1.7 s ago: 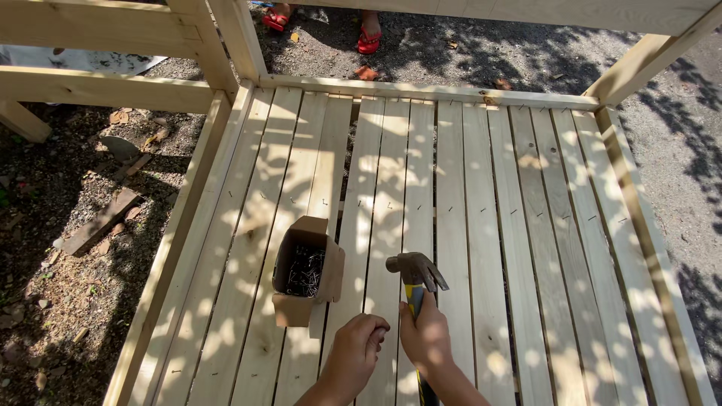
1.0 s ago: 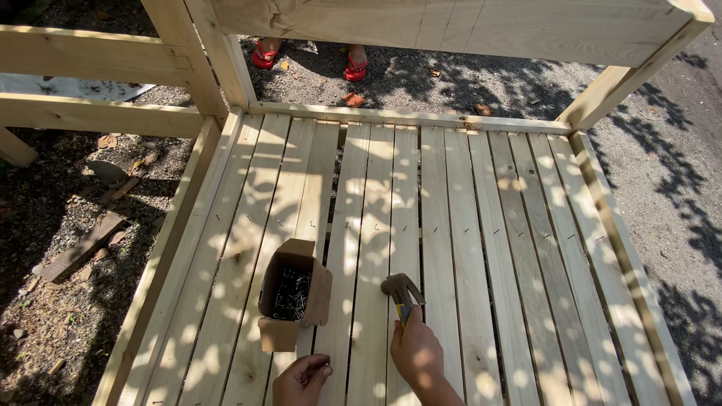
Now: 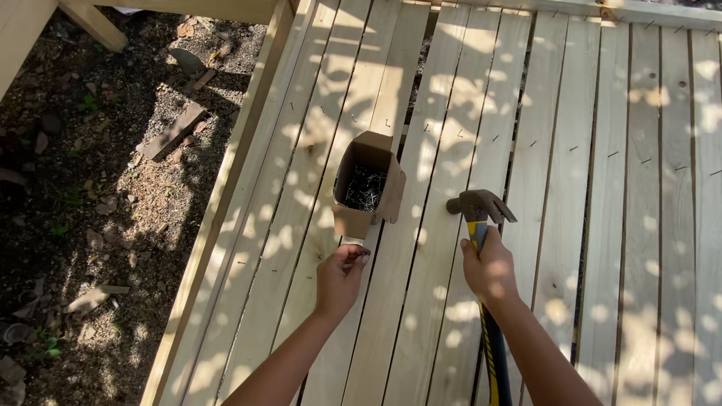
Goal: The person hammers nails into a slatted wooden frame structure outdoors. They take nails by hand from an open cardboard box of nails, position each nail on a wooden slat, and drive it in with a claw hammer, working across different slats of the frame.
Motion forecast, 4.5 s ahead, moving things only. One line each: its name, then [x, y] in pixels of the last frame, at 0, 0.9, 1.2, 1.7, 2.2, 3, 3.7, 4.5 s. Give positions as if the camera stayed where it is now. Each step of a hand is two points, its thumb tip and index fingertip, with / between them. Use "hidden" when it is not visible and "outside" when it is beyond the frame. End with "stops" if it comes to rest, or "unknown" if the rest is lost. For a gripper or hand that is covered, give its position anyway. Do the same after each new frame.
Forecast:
claw hammer with yellow and black handle: [482, 254] [467, 280] [464, 280] [464, 280] [463, 281] [469, 322] [447, 320] [442, 308]
small steel nail: [362, 254] [389, 287] [389, 289] [396, 291] [392, 289] [396, 289] [392, 287] hidden
left hand: [364, 255]/[365, 253] [388, 288]/[388, 289] [387, 290]/[388, 290] [391, 292]/[392, 290] [390, 293]/[389, 289] [393, 292]/[391, 291] [400, 298]/[385, 292] [374, 293]/[372, 288]
right hand: [464, 241]/[478, 240] [448, 268]/[467, 270] [447, 268]/[464, 259] [447, 269]/[468, 256] [447, 280]/[455, 267] [457, 322]/[462, 326] [434, 319]/[445, 327] [430, 304]/[438, 316]

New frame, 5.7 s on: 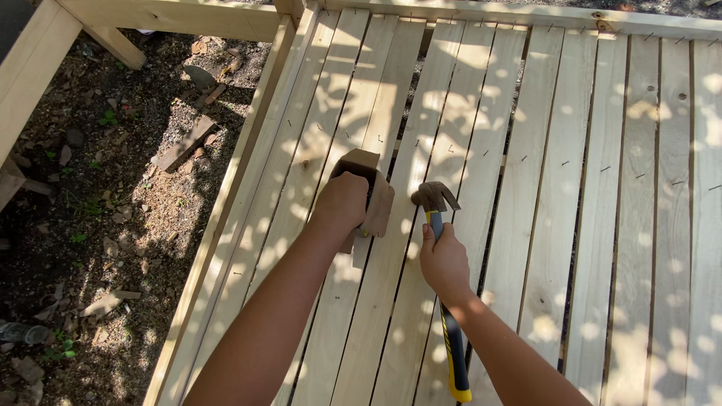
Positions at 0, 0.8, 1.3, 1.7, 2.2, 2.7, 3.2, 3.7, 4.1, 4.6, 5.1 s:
claw hammer with yellow and black handle: [438, 242] [440, 227] [465, 279] [466, 280] [472, 287] [471, 291] [473, 292] [475, 292] [475, 291] [466, 307] [471, 323]
small steel nail: hidden [385, 299] [387, 320] [374, 319] [398, 308] [399, 309] [402, 310] [405, 311] [407, 309] [406, 300] [406, 296]
left hand: [354, 210]/[355, 204] [383, 299]/[383, 296] [386, 322]/[385, 316] [380, 320]/[380, 312] [398, 306]/[396, 308] [398, 308]/[397, 309] [402, 310]/[398, 312] [404, 311]/[400, 313] [407, 311]/[403, 314] [404, 302]/[400, 305] [403, 297]/[401, 300]
right hand: [427, 227]/[434, 242] [421, 211]/[436, 219] [446, 257]/[456, 269] [447, 272]/[462, 268] [454, 279]/[471, 269] [451, 283]/[469, 274] [453, 284]/[473, 272] [455, 286]/[472, 282] [454, 284]/[470, 286] [446, 301]/[457, 297] [451, 322]/[463, 310]

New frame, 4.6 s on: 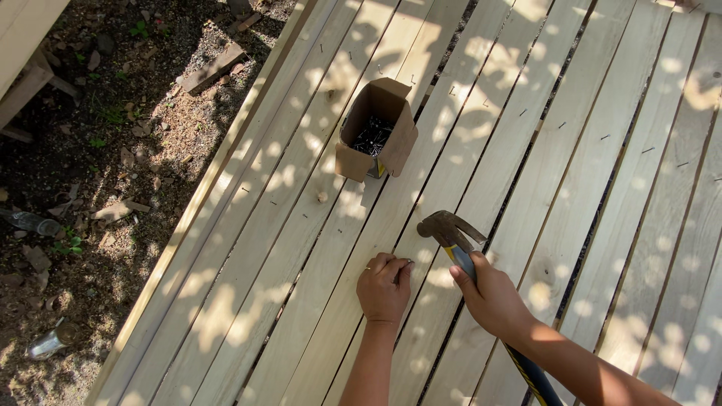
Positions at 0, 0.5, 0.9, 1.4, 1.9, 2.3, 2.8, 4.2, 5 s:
claw hammer with yellow and black handle: [473, 277] [474, 294] [490, 285] [489, 294] [488, 290] [485, 293] [484, 293] [525, 259] [505, 245]
open cardboard box of nails: [376, 132] [376, 132] [376, 132] [376, 132] [376, 132] [376, 132] [376, 132] [377, 121] [417, 188]
small steel nail: [412, 262] [413, 258] [371, 264] [391, 255] [410, 257] [412, 257] [412, 257] hidden hidden
left hand: [409, 263]/[405, 266] [410, 258]/[407, 260] [374, 270]/[371, 256] [395, 265]/[390, 253] [408, 259]/[407, 258] [411, 259]/[409, 259] [408, 261]/[408, 258] [388, 157]/[380, 134] [414, 189]/[415, 192]
right hand: [454, 267]/[464, 267] [454, 289]/[468, 282] [465, 276]/[480, 286] [464, 290]/[471, 290] [464, 284]/[475, 287] [462, 289]/[472, 275] [461, 288]/[474, 276] [508, 250]/[514, 261] [493, 239]/[503, 245]

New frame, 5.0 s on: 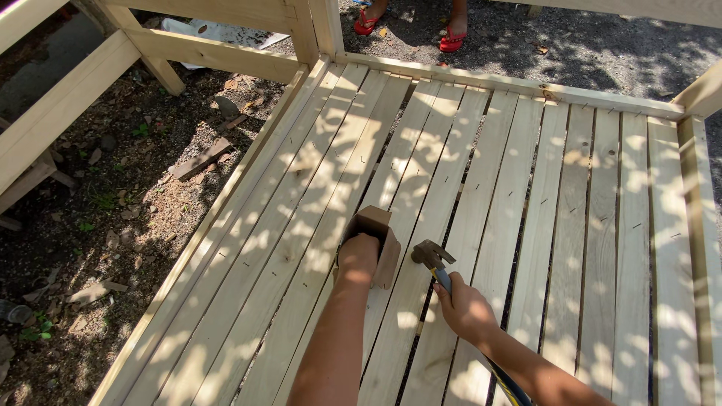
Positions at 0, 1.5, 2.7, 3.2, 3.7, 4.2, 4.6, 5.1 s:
claw hammer with yellow and black handle: [450, 291] [463, 298] [480, 312] [483, 323] [482, 323] [480, 321] [478, 317] [474, 303]
small steel nail: hidden [410, 328] [385, 327] [399, 330] [400, 330] [404, 329] [402, 327] [401, 319]
left hand: [371, 249]/[373, 252] [408, 324]/[404, 324] [379, 327]/[379, 329] [399, 334]/[396, 337] [399, 334]/[396, 337] [405, 332]/[399, 336] [404, 329]/[400, 331] [400, 320]/[397, 324]
right hand: [439, 286]/[450, 292] [451, 291]/[465, 293] [463, 313]/[477, 304] [469, 321]/[484, 312] [468, 321]/[483, 312] [467, 319]/[482, 311] [464, 316]/[476, 307] [457, 300]/[466, 294]

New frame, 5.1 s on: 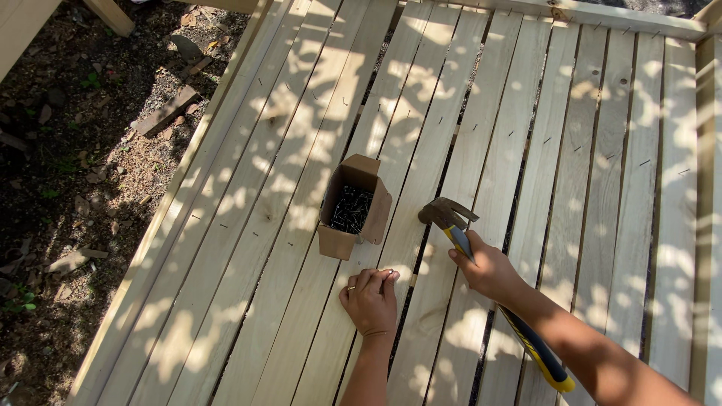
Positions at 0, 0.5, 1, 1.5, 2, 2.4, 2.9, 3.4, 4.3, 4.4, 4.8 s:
claw hammer with yellow and black handle: [468, 251] [466, 294] [471, 293] [453, 296] [453, 268] [459, 244] [461, 256] [453, 256] [465, 276] [466, 278] [476, 280]
small steel nail: hidden hidden hidden hidden hidden hidden hidden [361, 244] [410, 283] [413, 284] [425, 295]
left hand: [393, 273]/[390, 276] [396, 266]/[392, 267] [401, 272]/[391, 267] [387, 286]/[372, 272] [380, 271]/[365, 258] [361, 196]/[357, 196] [353, 198]/[352, 201] [367, 243]/[355, 260] [410, 287]/[411, 281] [414, 287]/[414, 282] [422, 294]/[421, 292]
right hand: [451, 250]/[461, 242] [452, 296]/[461, 291] [449, 292]/[454, 287] [436, 293]/[443, 286] [440, 269]/[451, 269] [444, 242]/[451, 257] [447, 250]/[458, 252] [444, 253]/[455, 257] [453, 274]/[461, 275] [453, 275]/[461, 276] [460, 275]/[467, 271]

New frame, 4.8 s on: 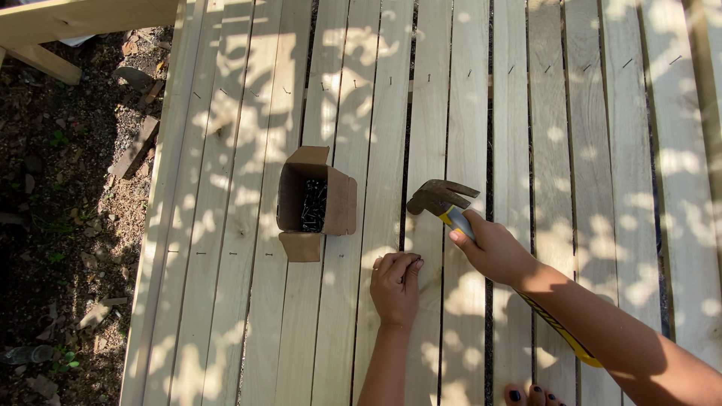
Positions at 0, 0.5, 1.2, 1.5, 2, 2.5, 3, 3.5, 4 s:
claw hammer with yellow and black handle: [469, 232] [473, 233] [474, 229] [482, 244] [497, 292] [502, 306] [489, 282] [504, 206] [548, 186]
open cardboard box of nails: [315, 203] [315, 203] [315, 203] [315, 203] [315, 203] [315, 203] [315, 203] [312, 191] [451, 151]
left hand: [417, 260]/[415, 258] [419, 260]/[417, 260] [424, 260]/[422, 257] [425, 260]/[423, 258] [425, 258]/[423, 257] [402, 268]/[401, 259] [398, 261]/[396, 253] [339, 199]/[328, 193] [449, 180]/[442, 183]
right hand: [450, 232]/[459, 224] [455, 231]/[464, 223] [455, 231]/[465, 222] [467, 247]/[478, 241] [479, 293]/[503, 304] [485, 307]/[489, 289] [469, 280]/[488, 277] [486, 205]/[494, 216] [534, 167]/[532, 183]

